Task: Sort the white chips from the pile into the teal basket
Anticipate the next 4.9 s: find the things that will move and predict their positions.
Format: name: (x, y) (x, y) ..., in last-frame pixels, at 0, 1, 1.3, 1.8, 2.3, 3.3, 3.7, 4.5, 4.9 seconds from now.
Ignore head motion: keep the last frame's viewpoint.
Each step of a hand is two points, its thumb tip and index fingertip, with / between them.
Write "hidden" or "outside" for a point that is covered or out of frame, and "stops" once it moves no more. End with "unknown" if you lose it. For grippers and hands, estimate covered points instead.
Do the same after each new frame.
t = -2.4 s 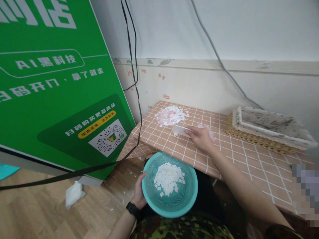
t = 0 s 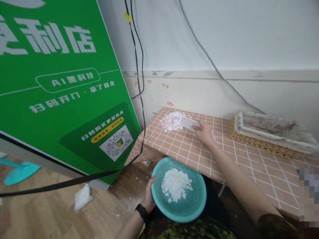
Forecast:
white plastic scraper card: (190, 124) (193, 125) (193, 126) (191, 126) (193, 126) (196, 127) (198, 125) (197, 128) (196, 127)
right hand: (194, 125)/(194, 122) (195, 125)/(196, 125) (197, 126)/(197, 124) (195, 126)/(196, 127) (197, 126)/(198, 127) (200, 126)/(201, 126) (203, 125)/(203, 124) (200, 127)/(202, 128) (200, 127)/(201, 127)

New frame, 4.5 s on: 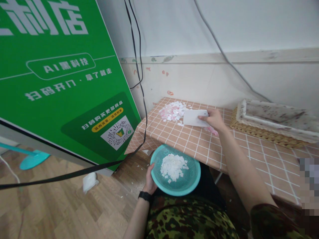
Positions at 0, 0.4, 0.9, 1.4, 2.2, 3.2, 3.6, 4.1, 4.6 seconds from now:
white plastic scraper card: (196, 118) (195, 117) (191, 121) (186, 124) (184, 124) (187, 125) (186, 126) (184, 126) (179, 135)
small bunch of white chips: (180, 123) (180, 123) (179, 125) (176, 129) (175, 130) (173, 134) (171, 137) (171, 137) (169, 145)
left hand: (155, 164)/(159, 163) (155, 164)/(159, 163) (155, 164)/(159, 163) (153, 162)/(156, 162) (150, 159)/(154, 158) (147, 158)/(152, 157) stops
right hand: (200, 117)/(202, 117) (199, 116)/(200, 116) (194, 121)/(195, 118) (191, 123)/(190, 119) (188, 123)/(188, 119) (190, 125)/(188, 120) (189, 126)/(188, 121) (188, 126)/(186, 120) (184, 136)/(181, 131)

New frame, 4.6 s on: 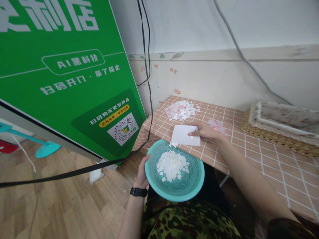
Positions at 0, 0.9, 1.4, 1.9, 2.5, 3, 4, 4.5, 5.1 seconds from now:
teal plastic basket: (174, 171) (181, 172) (180, 171) (180, 171) (180, 171) (180, 171) (180, 171) (181, 173) (184, 175)
white plastic scraper card: (185, 135) (194, 124) (199, 118) (199, 123) (200, 125) (204, 124) (207, 132) (212, 130) (212, 137)
small bunch of white chips: hidden hidden (185, 123) (185, 128) (186, 131) (189, 134) stops
left hand: (151, 156)/(155, 156) (160, 162)/(164, 162) (159, 162)/(164, 161) (159, 162)/(164, 161) (159, 162)/(164, 161) (160, 162)/(164, 161) (161, 161)/(165, 161) (162, 161)/(166, 161) (164, 161)/(168, 161)

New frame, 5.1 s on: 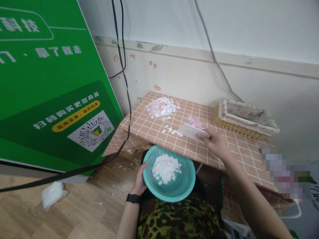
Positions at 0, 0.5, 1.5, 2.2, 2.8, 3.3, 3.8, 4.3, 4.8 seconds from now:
white plastic scraper card: (194, 133) (194, 136) (193, 136) (191, 134) (194, 131) (194, 131) (191, 134) (198, 139) (189, 139)
right hand: (201, 135)/(200, 134) (200, 139)/(199, 137) (200, 140)/(199, 139) (198, 139)/(197, 138) (201, 136)/(200, 133) (201, 135)/(201, 133) (198, 138)/(197, 136) (202, 144)/(202, 143) (194, 143)/(193, 142)

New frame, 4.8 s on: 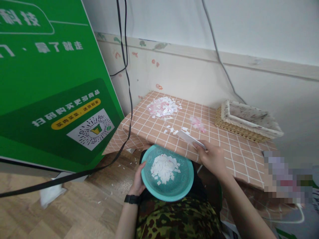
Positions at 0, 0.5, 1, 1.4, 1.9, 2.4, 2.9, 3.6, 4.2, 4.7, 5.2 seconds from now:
white plastic scraper card: (191, 140) (186, 138) (177, 132) (177, 130) (176, 132) (168, 141) (172, 146) (197, 148) (207, 144) (196, 134) (194, 136)
right hand: (197, 145)/(195, 143) (194, 142)/(191, 140) (186, 134)/(182, 133) (186, 132)/(182, 132) (186, 133)/(181, 132) (181, 148)/(172, 141) (183, 159)/(174, 149) (207, 161)/(198, 151) (214, 152)/(209, 145) (202, 139)/(200, 135) (201, 140)/(198, 137)

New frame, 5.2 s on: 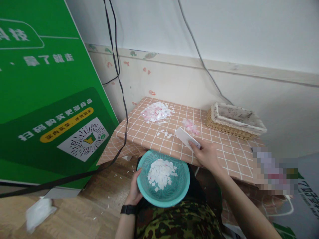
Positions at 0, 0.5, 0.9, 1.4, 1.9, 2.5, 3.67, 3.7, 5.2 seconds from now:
teal plastic basket: (163, 179) (163, 178) (164, 179) (166, 180) (166, 180) (165, 180) (161, 181) (160, 181) (154, 176)
white plastic scraper card: (187, 139) (182, 137) (183, 140) (181, 141) (184, 139) (174, 154) (177, 132) (178, 131) (165, 139)
small bunch of white chips: (168, 135) (171, 137) (172, 139) (171, 142) (170, 145) (165, 152) hidden hidden hidden
left hand: (143, 170)/(147, 169) (143, 171)/(146, 169) (144, 169)/(147, 168) (142, 166)/(147, 164) (141, 166)/(145, 164) (141, 166)/(145, 165) (137, 167)/(141, 167) (136, 167)/(140, 167) (131, 164)/(135, 163)
right hand: (194, 142)/(191, 139) (188, 141)/(184, 137) (189, 143)/(185, 140) (188, 145)/(183, 142) (189, 143)/(186, 139) (181, 157)/(175, 153) (182, 134)/(180, 133) (183, 134)/(181, 133) (170, 140)/(166, 138)

